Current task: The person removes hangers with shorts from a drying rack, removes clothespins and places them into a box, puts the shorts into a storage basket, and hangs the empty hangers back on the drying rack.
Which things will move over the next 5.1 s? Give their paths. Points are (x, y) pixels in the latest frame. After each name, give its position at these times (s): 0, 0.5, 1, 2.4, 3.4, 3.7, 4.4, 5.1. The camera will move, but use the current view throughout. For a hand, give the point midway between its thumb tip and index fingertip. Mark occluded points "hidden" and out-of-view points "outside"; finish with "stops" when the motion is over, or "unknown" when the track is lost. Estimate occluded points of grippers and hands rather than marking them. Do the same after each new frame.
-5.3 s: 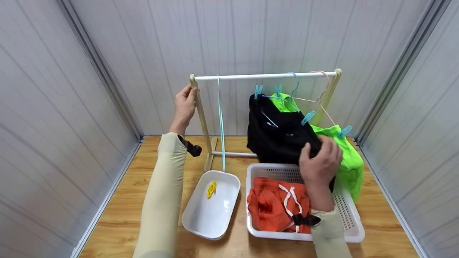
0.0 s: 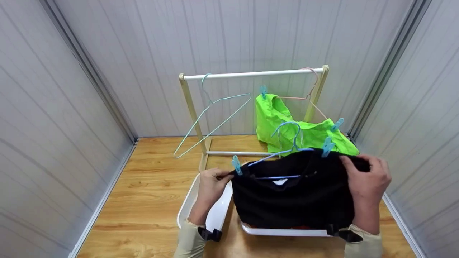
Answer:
blue wire hanger: hidden (290, 172) (292, 179) (295, 185) stops
light blue clothespin: hidden (240, 176) (245, 184) (252, 194) (247, 193) (248, 196) (239, 185) (213, 184)
light blue clothespin: hidden (322, 160) (324, 168) (326, 172) (322, 173) stops

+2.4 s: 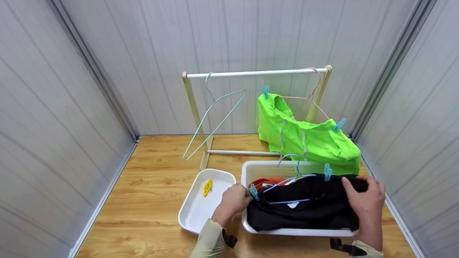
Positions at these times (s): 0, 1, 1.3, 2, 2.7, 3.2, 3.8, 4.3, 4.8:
black shorts: (303, 206) (299, 205) (299, 206) (300, 205) (300, 205) (299, 204) (300, 201) (300, 197) (292, 191)
blue wire hanger: (296, 184) (293, 184) (293, 184) (293, 184) (293, 183) (292, 182) (287, 181) (276, 181) (268, 183)
light blue clothespin: (254, 192) (250, 192) (250, 194) (242, 183) (215, 182) (211, 195) stops
light blue clothespin: (328, 172) (323, 173) (323, 172) (324, 173) (323, 172) (321, 170) (316, 168) (301, 163) (280, 162)
left hand: (249, 198) (247, 188) (246, 189) (237, 181) (212, 181) (211, 180) (225, 177) (247, 173) (266, 167)
right hand: (349, 176) (344, 177) (344, 176) (344, 178) (344, 176) (346, 175) (346, 172) (338, 161) (317, 152)

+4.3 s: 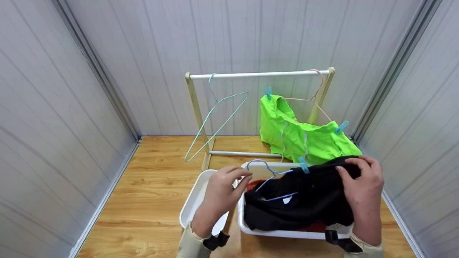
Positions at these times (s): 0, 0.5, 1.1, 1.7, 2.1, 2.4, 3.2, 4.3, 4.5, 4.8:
black shorts: (301, 199) (294, 192) (287, 192) (286, 191) (286, 192) (286, 192) (285, 192) (286, 191) (288, 191) (291, 191)
blue wire hanger: (278, 182) (270, 184) (261, 196) (261, 196) (259, 186) (258, 186) (258, 186) (260, 187) (261, 185) (266, 181)
light blue clothespin: (303, 165) (282, 163) (268, 167) (266, 168) (245, 162) (223, 171) (213, 179) (211, 196) stops
left hand: (249, 174) (268, 168) (263, 163) (259, 164) (237, 162) (216, 168) (208, 176) (214, 177) (216, 179) (220, 180)
right hand: (340, 163) (319, 154) (300, 152) (296, 152) (300, 153) (300, 152) (301, 152) (304, 154) (310, 153) (321, 151)

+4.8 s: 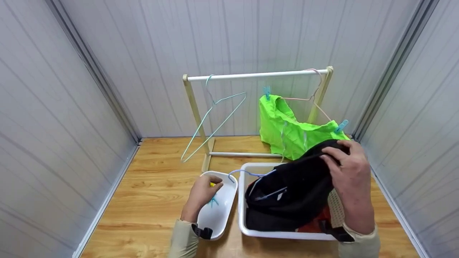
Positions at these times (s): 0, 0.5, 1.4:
black shorts: (291, 192) (296, 184) (284, 181)
blue wire hanger: (265, 183) (273, 166) (274, 151)
left hand: (220, 182) (228, 178) (222, 163)
right hand: (320, 151) (342, 142) (343, 142)

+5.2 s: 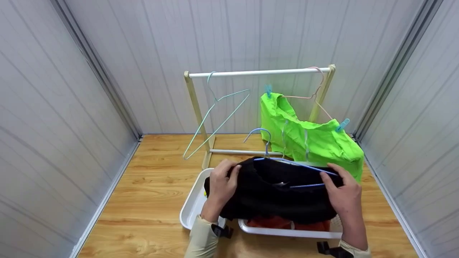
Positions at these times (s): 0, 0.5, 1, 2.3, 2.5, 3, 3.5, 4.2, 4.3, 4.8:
black shorts: (274, 192) (274, 192) (276, 194) (284, 194) (286, 194) (285, 195) (285, 195) (288, 196) (288, 196) (282, 197)
blue wire hanger: (271, 166) (271, 165) (278, 161) (295, 166) (298, 165) (300, 165) (304, 154) (294, 133) (291, 130) (278, 115)
left hand: (238, 164) (238, 164) (244, 162) (261, 167) (256, 170) (247, 181) (258, 194) (267, 202) stops
right hand: (323, 167) (329, 167) (339, 167) (374, 164) (376, 164) (380, 166) (390, 167) (372, 157) (367, 154) (346, 139)

